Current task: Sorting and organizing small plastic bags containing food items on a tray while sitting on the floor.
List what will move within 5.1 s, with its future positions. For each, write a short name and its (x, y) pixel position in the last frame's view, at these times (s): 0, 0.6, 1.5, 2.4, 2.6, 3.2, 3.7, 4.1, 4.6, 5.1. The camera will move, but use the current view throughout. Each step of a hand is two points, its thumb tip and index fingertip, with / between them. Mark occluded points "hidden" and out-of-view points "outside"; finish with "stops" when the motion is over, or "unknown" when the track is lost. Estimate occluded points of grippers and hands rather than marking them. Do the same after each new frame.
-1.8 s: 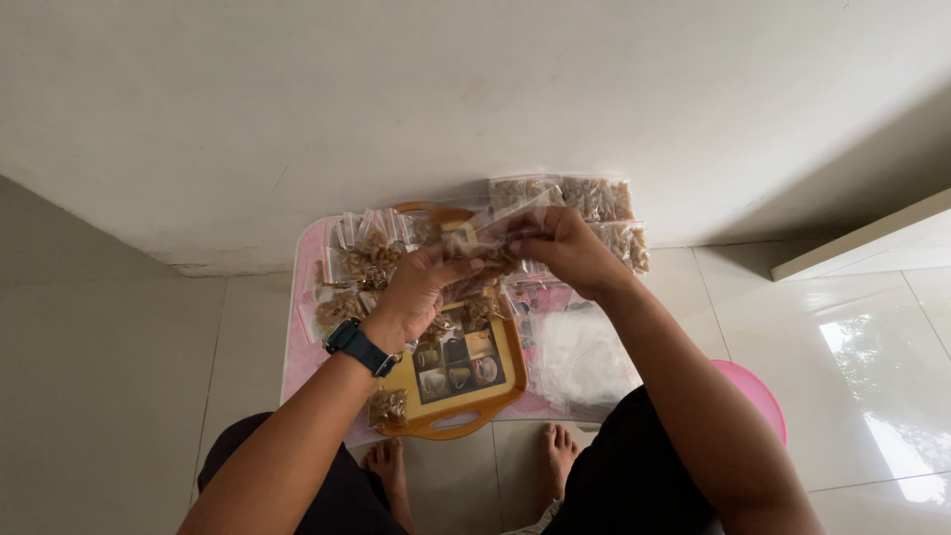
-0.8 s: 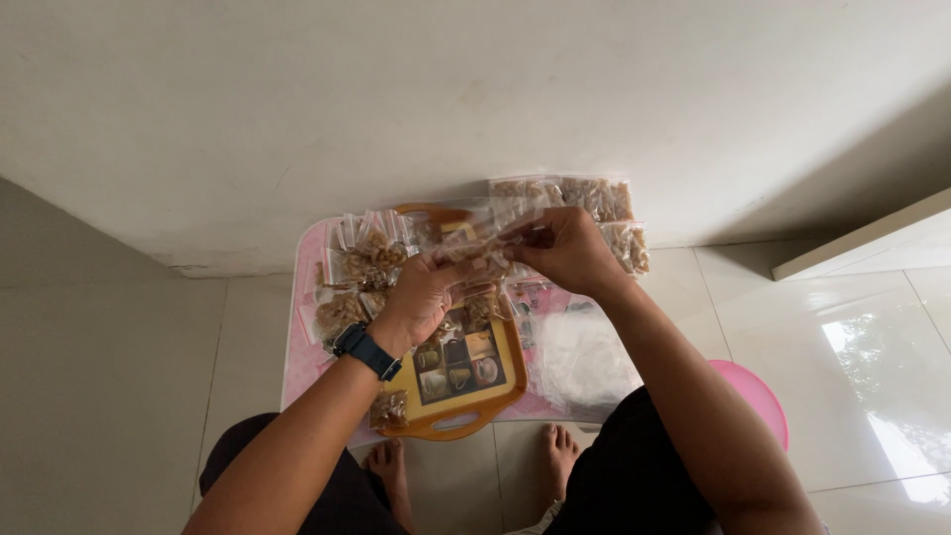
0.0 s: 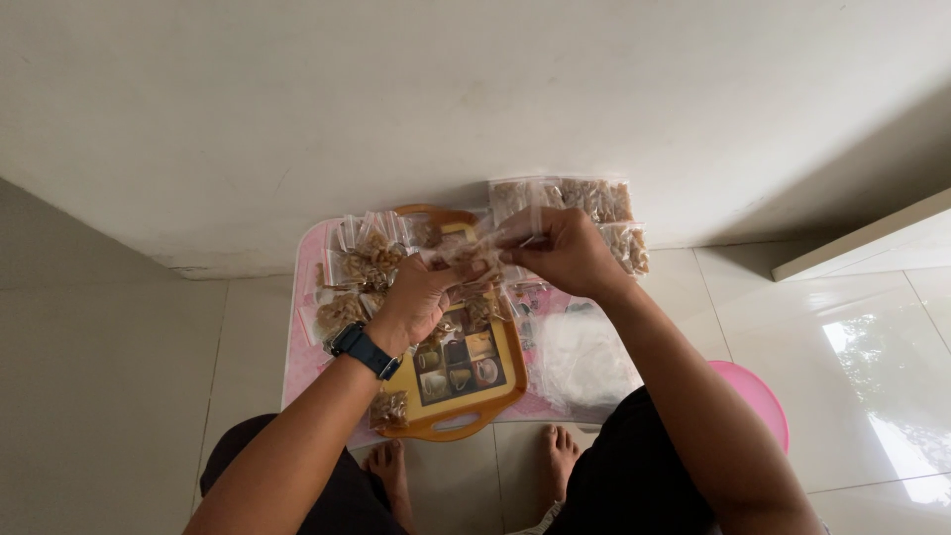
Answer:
large clear plastic bag holding snack packets: (478, 250) (478, 250) (477, 243) (479, 235) (479, 236) (479, 235) (480, 240) (476, 240) (471, 228) (454, 217)
left hand: (481, 265)/(480, 256) (478, 264)/(479, 242) (485, 266)/(477, 241) (485, 270)/(481, 247) (487, 272)/(483, 251) (479, 256)/(480, 246) (483, 266)/(484, 247) (469, 260)/(475, 247) (455, 240)/(456, 239) (464, 251)/(460, 239)
right hand: (507, 262)/(507, 241) (496, 266)/(499, 251) (500, 257)/(506, 241) (503, 256)/(512, 241) (497, 262)/(512, 246) (494, 259)/(502, 240) (489, 259)/(496, 252) (502, 237)/(514, 225) (519, 205)/(521, 196) (480, 316)/(471, 299)

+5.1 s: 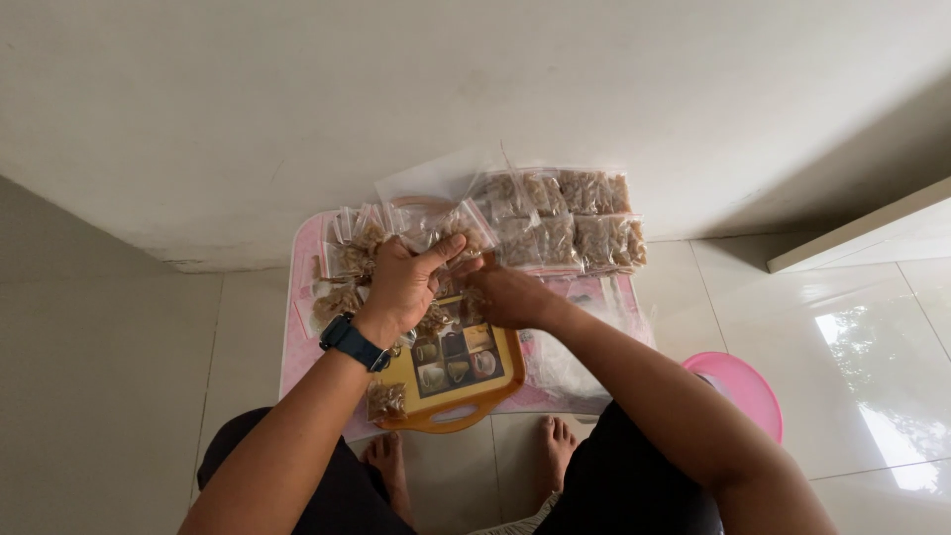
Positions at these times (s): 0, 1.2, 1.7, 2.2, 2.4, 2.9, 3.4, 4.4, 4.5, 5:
large clear plastic bag holding snack packets: (449, 211) (439, 217) (444, 223) (448, 230) (449, 234) (451, 239) (455, 243) (471, 250) (473, 253) (472, 258)
small zip packet of brown snacks: (475, 302) (514, 261) (516, 227) (523, 211) (519, 216) (518, 239) (518, 229) (488, 230) (485, 238) (472, 258)
left hand: (459, 245)/(455, 233) (438, 224)/(433, 220) (449, 224)/(439, 227) (449, 219)/(451, 227) (448, 215)/(451, 229) (444, 219)/(453, 228) (439, 222)/(460, 225) (437, 212)/(464, 221) (441, 214)/(463, 224) (452, 197)/(460, 217)
right hand: (476, 310)/(467, 294) (501, 234)/(500, 225) (517, 224)/(528, 221) (531, 210)/(534, 192) (543, 227)/(545, 196) (545, 238)/(538, 208) (549, 225)/(538, 195) (517, 233)/(515, 181) (508, 243)/(502, 189) (497, 255)/(501, 201)

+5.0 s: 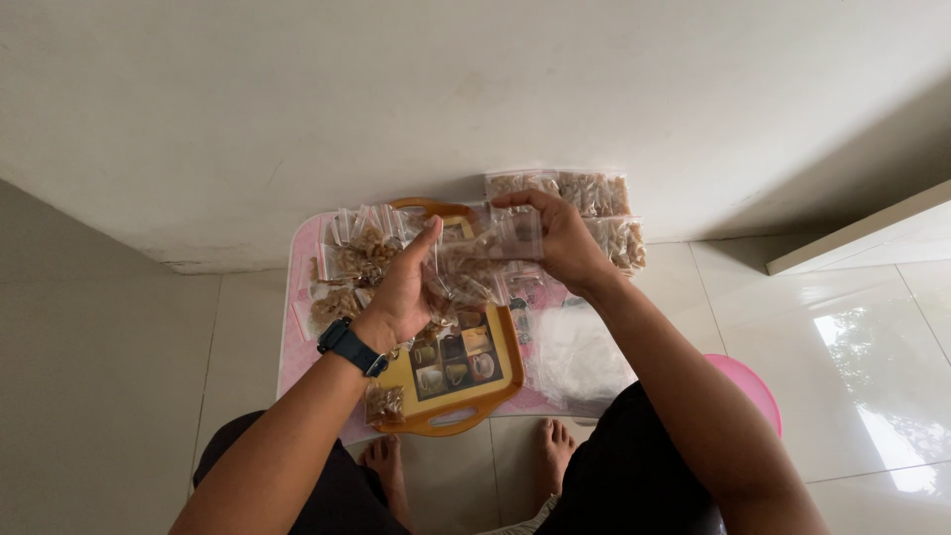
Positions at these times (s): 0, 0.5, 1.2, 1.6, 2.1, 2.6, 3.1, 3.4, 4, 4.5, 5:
large clear plastic bag holding snack packets: (473, 259) (477, 257) (480, 256) (479, 260) (480, 265) (475, 258) (455, 242) (452, 240) (459, 242) (455, 242) (428, 215)
small zip packet of brown snacks: (473, 259) (468, 263) (474, 275) (471, 275) (468, 279) hidden hidden hidden hidden hidden hidden
small zip packet of brown snacks: (434, 320) (434, 320) (434, 320) (434, 320) (434, 320) (434, 320) (434, 320) (434, 320) (433, 326) (431, 328) (464, 272)
left hand: (453, 197)/(460, 217) (435, 210)/(474, 236) (467, 248)/(476, 253) (464, 238)/(468, 264) (468, 229)/(457, 272) (463, 247)/(475, 263) (455, 238)/(454, 238) (456, 246)/(458, 244) (461, 253)/(459, 242) (465, 256)/(458, 243) (427, 233)/(420, 220)
right hand: (498, 255)/(502, 202) (478, 270)/(483, 227) (467, 260)/(482, 243) (486, 258)/(491, 245) (476, 271)/(494, 266) (495, 254)/(501, 233) (513, 223)/(508, 232) (453, 307)/(470, 309) (436, 339)/(446, 327) (448, 355)/(451, 340) (479, 282)/(477, 254)

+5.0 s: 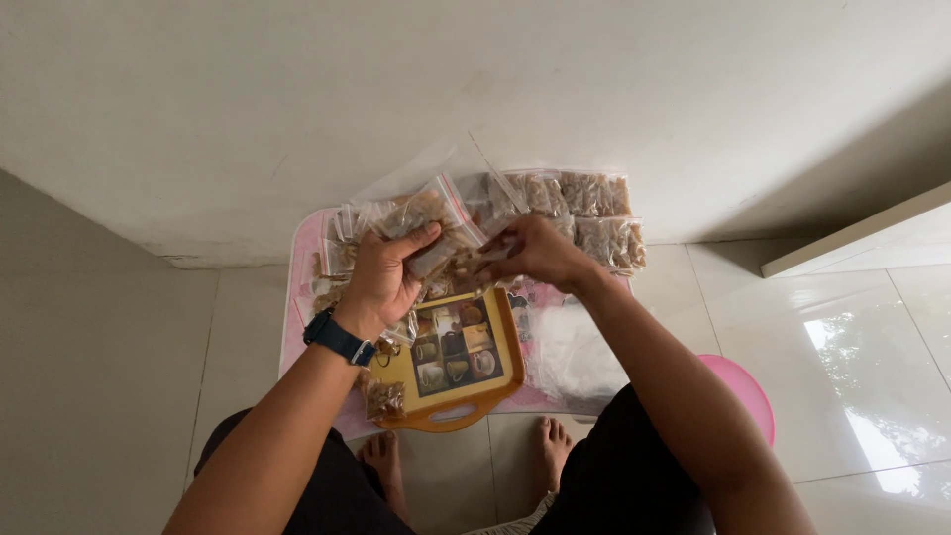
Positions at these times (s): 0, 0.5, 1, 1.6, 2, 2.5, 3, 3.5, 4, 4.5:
large clear plastic bag holding snack packets: (434, 213) (448, 225) (454, 228) (455, 234) (459, 238) (467, 252) (473, 254) (476, 254) (488, 274) (483, 267)
small zip packet of brown snacks: (473, 267) (526, 230) (553, 207) (554, 203) (535, 220) (530, 244) (508, 237) (486, 239) (478, 256) (473, 251)
left hand: (433, 231)/(426, 218) (454, 243)/(447, 229) (463, 248)/(455, 235) (465, 254)/(459, 241) (472, 258)/(467, 245) (480, 271)/(477, 255) (475, 268)/(475, 255) (476, 267)/(477, 255) (488, 285)/(491, 268) (490, 279)/(488, 261)
right hand: (483, 280)/(481, 252) (542, 230)/(539, 205) (570, 189)/(575, 173) (547, 215)/(558, 173) (554, 215)/(550, 204) (550, 234)/(548, 223) (529, 242)/(528, 196) (506, 250)/(516, 200) (485, 268)/(491, 215) (504, 259)/(502, 241)

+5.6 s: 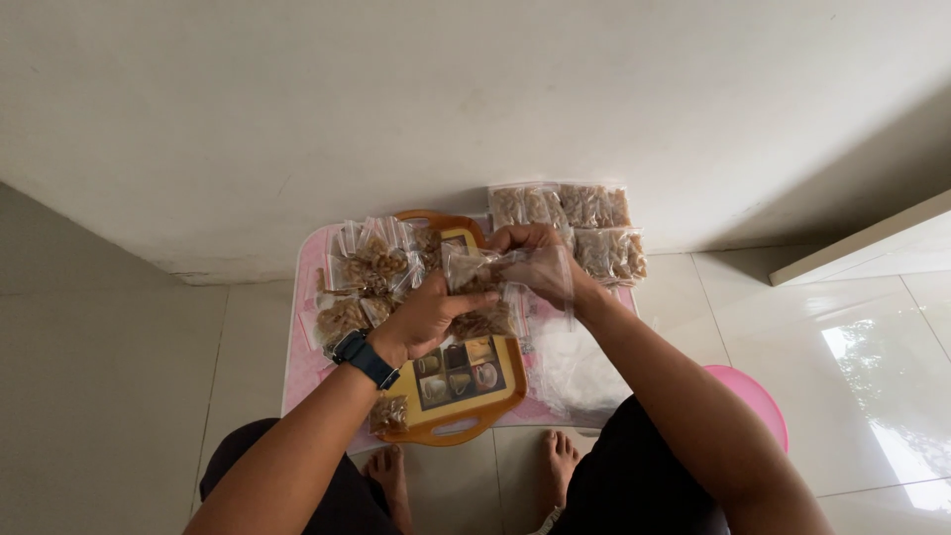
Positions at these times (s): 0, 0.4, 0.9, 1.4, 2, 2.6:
large clear plastic bag holding snack packets: (487, 285) (483, 281) (473, 268) (481, 270) (476, 254) (482, 255)
small zip packet of brown snacks: (470, 269) (462, 264) (451, 248) (456, 249) (454, 231) (457, 231)
left hand: (506, 288)/(496, 276) (489, 282)/(497, 264) (462, 252)/(475, 251) (466, 252)/(485, 258) (476, 219)/(479, 239) (481, 241)/(481, 270)
right hand: (484, 273)/(488, 262) (487, 267)/(490, 245) (496, 261)/(500, 249) (482, 257)/(488, 265) (491, 230)/(499, 232) (490, 238)/(508, 226)

